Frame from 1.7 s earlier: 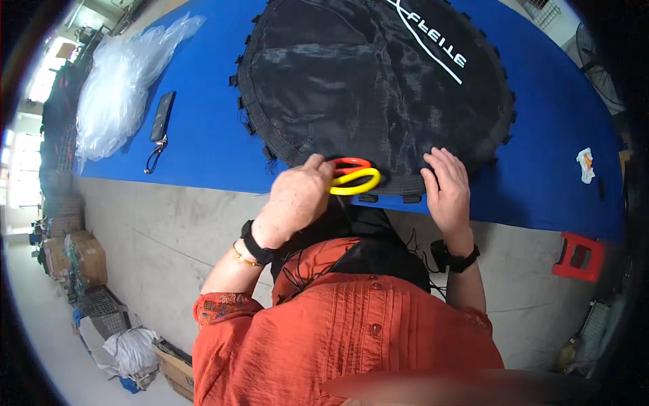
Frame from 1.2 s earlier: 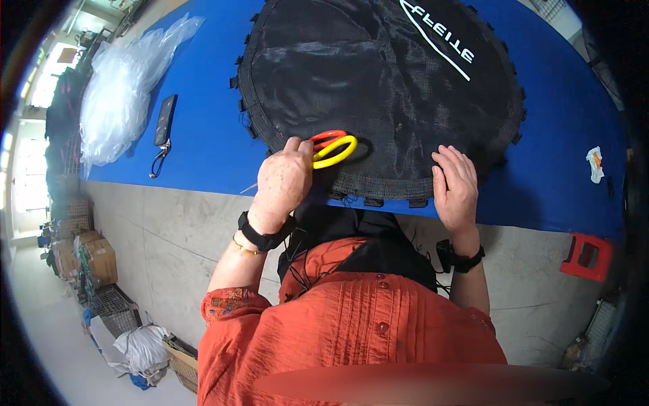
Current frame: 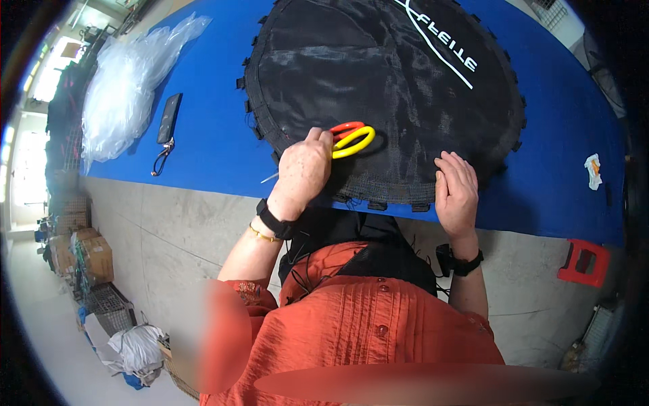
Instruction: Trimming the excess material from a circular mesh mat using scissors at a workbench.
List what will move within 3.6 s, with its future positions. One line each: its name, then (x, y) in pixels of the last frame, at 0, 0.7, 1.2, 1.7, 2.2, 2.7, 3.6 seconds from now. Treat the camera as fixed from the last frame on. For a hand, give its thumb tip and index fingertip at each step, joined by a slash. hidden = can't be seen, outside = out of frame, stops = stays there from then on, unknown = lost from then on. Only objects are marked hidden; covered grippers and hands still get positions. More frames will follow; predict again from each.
scissors with red and yellow handles: (340, 143) (293, 145) (292, 151) (300, 157) (295, 124) (315, 132) (296, 156)
left hand: (323, 149)/(327, 138) (278, 153)/(277, 148) (276, 157)/(279, 151) (282, 163)/(290, 154) (280, 133)/(284, 125) (300, 139)/(302, 136) (278, 155)/(291, 148)

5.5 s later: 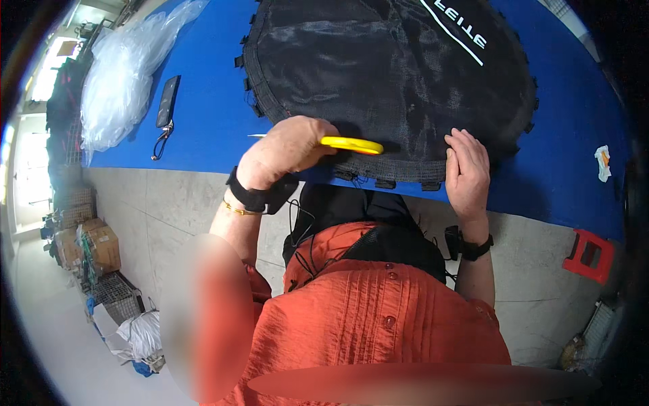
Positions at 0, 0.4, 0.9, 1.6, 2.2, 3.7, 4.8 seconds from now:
scissors with red and yellow handles: (336, 143) (301, 125) (328, 140) (370, 157) (406, 132) (425, 148) (427, 155)
left hand: (328, 151)/(330, 141) (296, 134)/(298, 122) (320, 148)/(322, 139) (363, 159)/(369, 153) (386, 130)/(398, 121) (406, 147)/(417, 135) (410, 152)/(419, 141)
right hand: (452, 149)/(450, 138) (451, 150)/(449, 138) (452, 150)/(451, 139) (451, 151)/(450, 139) (449, 152)/(449, 139) (458, 155)/(465, 128) (459, 160)/(466, 128)

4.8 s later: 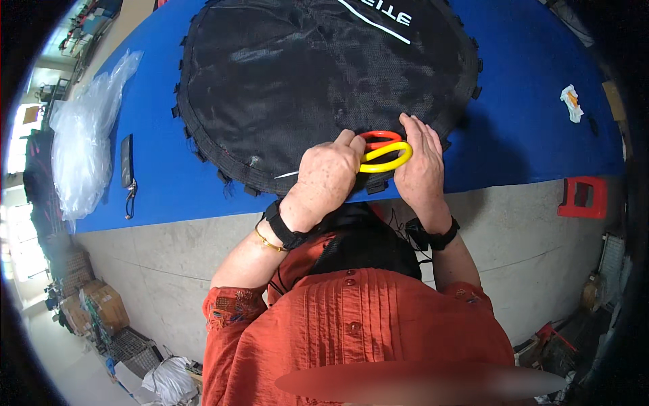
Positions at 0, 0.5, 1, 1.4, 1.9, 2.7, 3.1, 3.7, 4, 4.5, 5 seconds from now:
scissors with red and yellow handles: (371, 154) (374, 147) (373, 144) (369, 148) (332, 141) (272, 129) (267, 130) (265, 132) (263, 134) (318, 170) (366, 178)
left hand: (353, 156)/(360, 142) (354, 151)/(361, 137) (353, 148)/(362, 134) (348, 151)/(358, 138) (311, 148)/(321, 134) (257, 139)/(261, 131) (253, 142)/(257, 131) (255, 143)/(257, 131) (252, 145)/(254, 133) (298, 175)/(312, 159) (344, 179)/(359, 165)
right hand: (408, 149)/(406, 115) (404, 146)/(408, 114) (407, 144)/(408, 113) (407, 148)/(406, 115) (401, 143)/(406, 117) (403, 142)/(405, 119) (398, 143)/(398, 126) (394, 146)/(397, 128) (392, 146)/(395, 128) (426, 139)/(431, 123) (425, 141)/(430, 123)

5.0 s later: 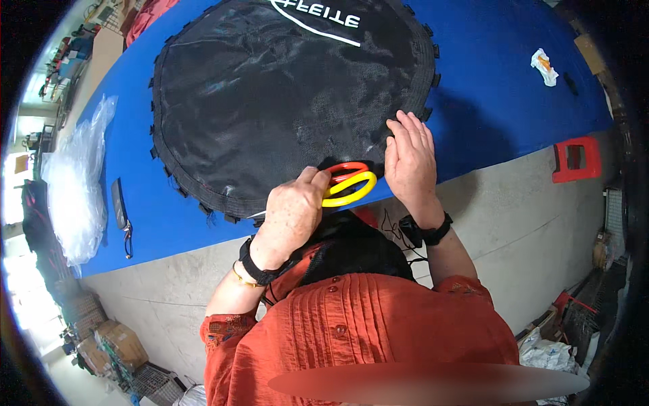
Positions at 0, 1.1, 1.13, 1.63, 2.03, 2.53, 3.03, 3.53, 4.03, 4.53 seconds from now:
scissors with red and yellow handles: (337, 188) (371, 158) (370, 157) (370, 163) (370, 162) (367, 164) (329, 155) (259, 171) (241, 173) (240, 177)
round black mesh mat with white logo: (291, 85) (291, 85) (291, 85) (291, 85) (291, 85) (291, 85) (291, 85) (291, 85) (291, 85) (278, 79)
left hand: (315, 192)/(327, 176) (348, 166)/(358, 153) (348, 165)/(359, 152) (350, 169)/(356, 158) (349, 167)/(354, 158) (347, 168)/(354, 157) (311, 164)/(320, 149) (248, 181)/(254, 169) (234, 184)/(235, 173) (235, 189)/(234, 178)
right hand: (391, 139)/(393, 120) (399, 141)/(407, 108) (398, 141)/(408, 107) (396, 141)/(414, 106) (400, 143)/(411, 106) (398, 144)/(409, 108) (399, 139)/(409, 109) (400, 137)/(397, 120) (342, 200)/(339, 173) (350, 187)/(337, 173)

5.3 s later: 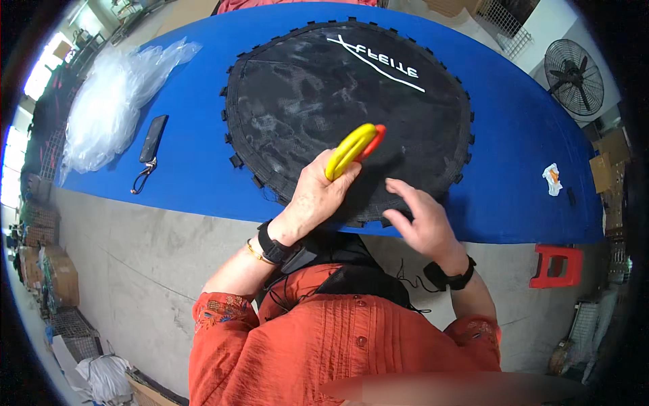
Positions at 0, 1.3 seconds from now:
scissors with red and yellow handles: (351, 154) (379, 179)
left hand: (357, 169)/(355, 158) (293, 191)/(291, 176)
right hand: (389, 214)/(392, 181) (391, 197)/(389, 190)

